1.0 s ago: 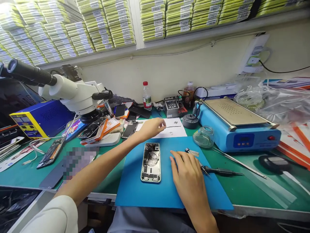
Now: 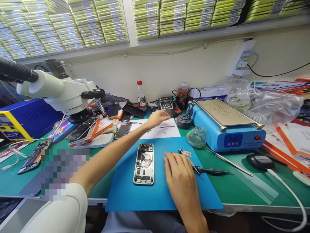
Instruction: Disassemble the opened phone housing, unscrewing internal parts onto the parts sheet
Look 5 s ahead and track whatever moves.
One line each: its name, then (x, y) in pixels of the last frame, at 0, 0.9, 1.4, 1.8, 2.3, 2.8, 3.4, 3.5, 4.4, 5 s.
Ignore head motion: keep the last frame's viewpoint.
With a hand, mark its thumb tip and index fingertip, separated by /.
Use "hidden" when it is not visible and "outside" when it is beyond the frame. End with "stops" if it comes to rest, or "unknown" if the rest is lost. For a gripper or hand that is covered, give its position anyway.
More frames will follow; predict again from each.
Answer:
small metal phone part: hidden (138, 170) (136, 169) (136, 168) (133, 166) (133, 163) (133, 164) (133, 164) (131, 164) hidden
left hand: (171, 120)/(169, 116) (137, 170)/(140, 167) (136, 171)/(137, 168) (137, 169)/(136, 167) (132, 167)/(134, 165) (128, 172)/(135, 166) stops
right hand: (166, 159)/(163, 153) (161, 159)/(161, 153) (160, 159)/(161, 152) (159, 159)/(160, 151) (162, 159)/(160, 150) (139, 160)/(139, 162) (139, 159)/(139, 163) (140, 159)/(140, 163) (139, 158)/(138, 164) (143, 158)/(141, 163)

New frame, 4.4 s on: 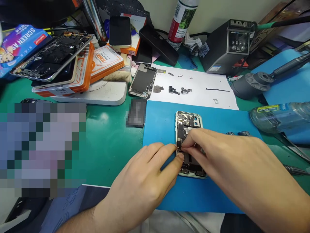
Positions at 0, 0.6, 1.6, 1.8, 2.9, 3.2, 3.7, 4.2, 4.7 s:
black precision screwdriver: (292, 170) (292, 170) (292, 170) (292, 170) (292, 170) (292, 170) outside (281, 160) (205, 150)
left hand: (176, 166)/(182, 157) (177, 166)/(185, 157) (179, 169)/(185, 157) (179, 170)/(185, 157) (177, 172)/(186, 156) (174, 171)/(186, 156) (176, 169)/(187, 159) (176, 167)/(187, 160) (183, 171)/(184, 164)
right hand: (194, 145)/(194, 156) (198, 144)/(196, 152) (221, 88)/(229, 78) (217, 87)/(225, 78) (306, 169)/(298, 165) outside/(297, 161) outside (305, 169)/outside (219, 155)/(224, 125)

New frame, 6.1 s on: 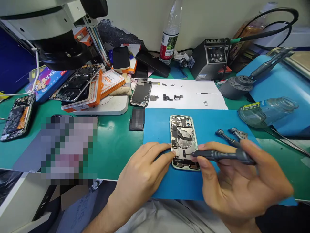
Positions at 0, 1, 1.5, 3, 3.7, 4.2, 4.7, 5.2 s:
black precision screwdriver: (219, 155) (202, 156) (196, 156) (272, 151) (268, 145) stops
left hand: (169, 159)/(176, 153) (167, 158)/(176, 151) (168, 158)/(177, 151) (165, 158)/(179, 152) (175, 167)/(182, 157) (175, 161)/(179, 153) (184, 96)/(180, 87) (189, 89)/(188, 81)

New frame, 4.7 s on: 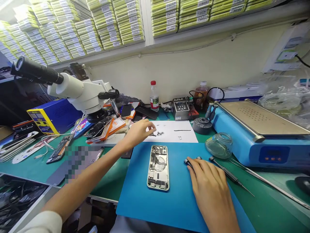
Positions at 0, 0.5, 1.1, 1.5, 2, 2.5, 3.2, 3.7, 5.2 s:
dark gray precision screwdriver: (188, 163) (188, 163) (203, 173) (198, 173) (193, 174) (191, 175) (183, 176) (188, 162) (188, 162)
silver precision screwdriver: (200, 159) (200, 159) (200, 159) (200, 159) (200, 159) (200, 159) (200, 159) (203, 168) (172, 120)
left hand: (156, 132)/(155, 126) (166, 127)/(165, 122) (153, 154)/(152, 156) (144, 173)/(146, 177) (147, 175)/(147, 178) (144, 172)/(145, 175) (143, 178)/(148, 175) (143, 175)/(138, 178) (198, 187)/(200, 181)
right hand: (191, 166)/(188, 158) (194, 167)/(188, 159) (193, 164)/(191, 158) (187, 167)/(186, 159) (184, 168)/(182, 158) (185, 169)/(181, 159) (180, 171)/(176, 163) (193, 163)/(201, 167) (166, 115)/(168, 115)

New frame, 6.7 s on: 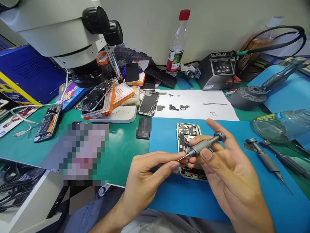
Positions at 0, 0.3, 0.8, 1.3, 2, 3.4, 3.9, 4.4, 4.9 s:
silver precision screwdriver: (203, 146) (201, 146) (229, 145) (213, 160) (202, 158) (208, 167) (263, 166) (219, 153) (217, 152)
left hand: (178, 162)/(186, 153) (179, 163)/(187, 154) (177, 162)/(186, 156) (177, 172)/(183, 163) (179, 169)/(183, 163) (182, 171)/(188, 167) (172, 161)/(178, 160) (185, 166)/(191, 160) (182, 166)/(191, 158)
right hand: (205, 143)/(207, 120) (203, 144)/(205, 121) (228, 145)/(242, 118) (200, 162)/(221, 133) (194, 166)/(211, 142) (208, 163)/(211, 151) (249, 165)/(287, 133) (222, 150)/(236, 127) (218, 151)/(234, 129)

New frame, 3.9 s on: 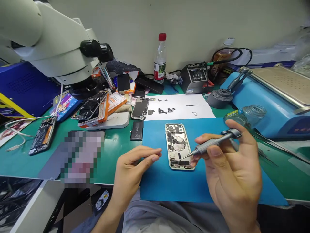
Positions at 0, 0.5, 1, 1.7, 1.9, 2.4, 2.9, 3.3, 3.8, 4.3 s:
silver precision screwdriver: (212, 144) (190, 141) (189, 141) (187, 140) (186, 140) (185, 141) (189, 148) (180, 149) (173, 151) (171, 152)
left hand: (159, 153)/(164, 152) (168, 155)/(172, 149) (167, 156)/(172, 148) (166, 156)/(172, 146) (165, 155)/(171, 146) (168, 159)/(173, 149) (155, 148)/(161, 149) (156, 149)/(163, 150) stops
right hand: (207, 145)/(224, 121) (191, 138)/(202, 121) (189, 139)/(200, 123) (186, 139)/(198, 125) (185, 138)/(196, 125) (186, 138)/(194, 123) (180, 153)/(192, 129) (174, 154)/(179, 130) (177, 155)/(173, 137) (178, 153)/(169, 140)

